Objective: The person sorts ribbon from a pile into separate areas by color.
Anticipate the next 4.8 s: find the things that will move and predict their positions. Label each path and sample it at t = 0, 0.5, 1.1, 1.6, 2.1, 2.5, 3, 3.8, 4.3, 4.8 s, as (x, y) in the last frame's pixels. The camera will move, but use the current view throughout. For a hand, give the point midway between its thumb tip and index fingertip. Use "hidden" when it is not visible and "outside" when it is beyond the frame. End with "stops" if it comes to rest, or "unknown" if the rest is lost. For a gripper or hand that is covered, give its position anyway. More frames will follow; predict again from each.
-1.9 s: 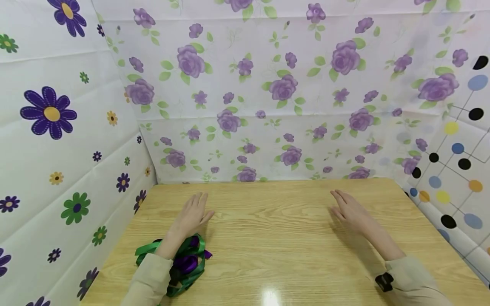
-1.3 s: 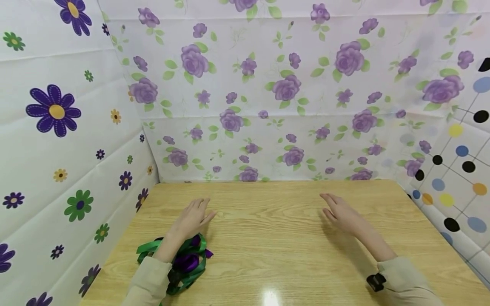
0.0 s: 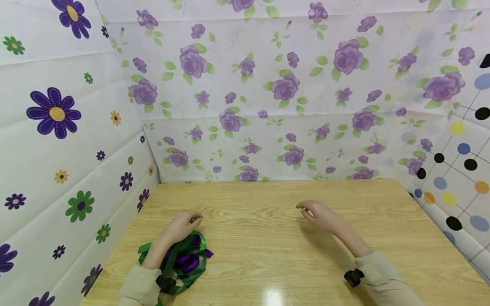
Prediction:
bright green ribbon: (145, 249) (145, 249) (145, 249) (145, 249) (146, 249) (147, 249) (193, 240) (218, 242) (253, 238) (273, 207)
left hand: (201, 218) (202, 219) (200, 225) (200, 229) (199, 233) (201, 229) (214, 219) (238, 214) (232, 214) (214, 218)
right hand: (294, 208) (287, 211) (278, 215) (268, 218) (260, 223) (258, 227) (249, 230) (231, 228) (252, 219) (277, 207)

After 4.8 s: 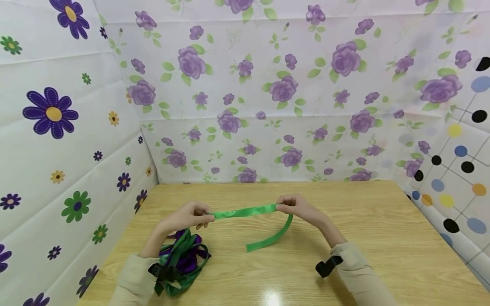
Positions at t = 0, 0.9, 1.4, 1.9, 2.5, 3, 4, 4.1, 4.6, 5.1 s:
left hand: (211, 219) (193, 212) (195, 208) (197, 208) (193, 203) (192, 203) (182, 204) (182, 204) (186, 208) (191, 209)
right hand: (274, 208) (315, 200) (332, 200) (342, 201) (348, 198) (349, 198) (357, 198) (356, 198) (340, 200) (325, 202)

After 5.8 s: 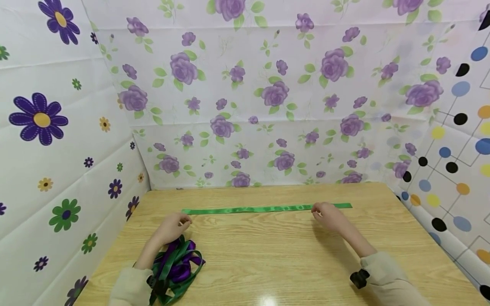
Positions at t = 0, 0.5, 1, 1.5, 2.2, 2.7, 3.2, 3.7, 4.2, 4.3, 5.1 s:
dark green ribbon: hidden hidden hidden (188, 254) (167, 270) (166, 267) (174, 264) (173, 264) (181, 247) (182, 244) (205, 228)
left hand: (190, 221) (195, 227) (199, 241) (192, 250) (194, 249) (205, 254) (218, 247) (206, 249) (178, 246) (174, 245) (152, 241)
right hand: (307, 212) (297, 217) (280, 222) (259, 232) (241, 241) (228, 241) (224, 247) (232, 243) (247, 226) (250, 223) (278, 209)

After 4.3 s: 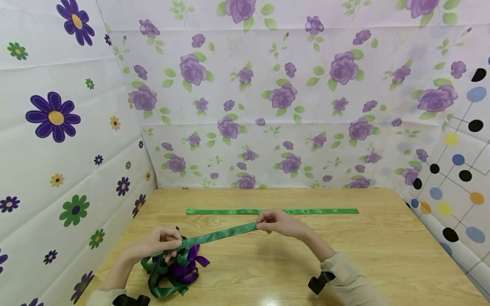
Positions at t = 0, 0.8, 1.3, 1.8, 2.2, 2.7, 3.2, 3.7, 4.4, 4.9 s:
dark green ribbon: (187, 243) (210, 228) (234, 226) (259, 222) (268, 222) (272, 219) stops
left hand: (178, 244) (158, 239) (162, 236) (185, 224) (194, 221) (199, 217) (199, 215) (195, 217) (195, 222) (196, 225)
right hand: (254, 225) (283, 211) (307, 210) (328, 211) (332, 213) (337, 211) (338, 210) (340, 203) (320, 207) (313, 214)

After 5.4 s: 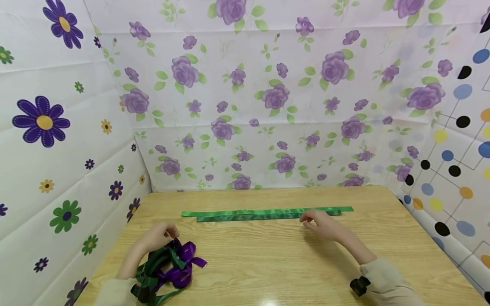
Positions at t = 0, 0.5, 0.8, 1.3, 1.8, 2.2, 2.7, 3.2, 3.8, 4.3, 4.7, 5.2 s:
dark green ribbon: hidden (156, 262) (157, 263) (162, 264) (189, 267) (201, 271) (209, 263) (221, 236) (220, 229) (243, 223) (258, 222) (264, 221)
left hand: (173, 236) (165, 247) (168, 243) (192, 240) (227, 236) (246, 230) (242, 233) (203, 238) (163, 237) (169, 233) (180, 225) (188, 222)
right hand: (297, 221) (290, 228) (286, 230) (274, 233) (255, 230) (246, 230) (265, 223) (287, 214) (299, 212) (321, 206) (331, 208) (337, 210)

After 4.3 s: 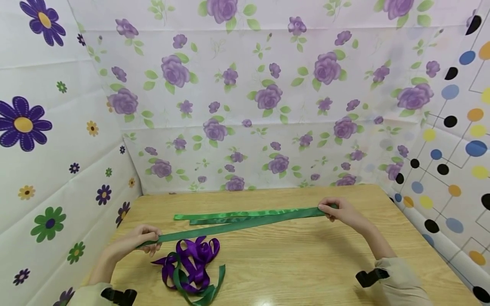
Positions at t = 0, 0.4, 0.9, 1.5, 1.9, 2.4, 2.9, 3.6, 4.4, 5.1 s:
dark green ribbon: (237, 225) (252, 224) (258, 222) (260, 224) stops
dark green ribbon: (196, 296) (196, 296) (196, 296) (196, 296) (196, 296) (196, 296) (196, 296) (196, 296) (195, 292) (237, 272)
left hand: (161, 238) (172, 229) (181, 226) (182, 227) (182, 227) (176, 232) (172, 242) (167, 261) (187, 238) (238, 222)
right hand: (315, 207) (325, 208) (331, 210) (331, 214) (332, 212) (337, 211) (331, 204) (314, 211) (293, 217) (265, 226)

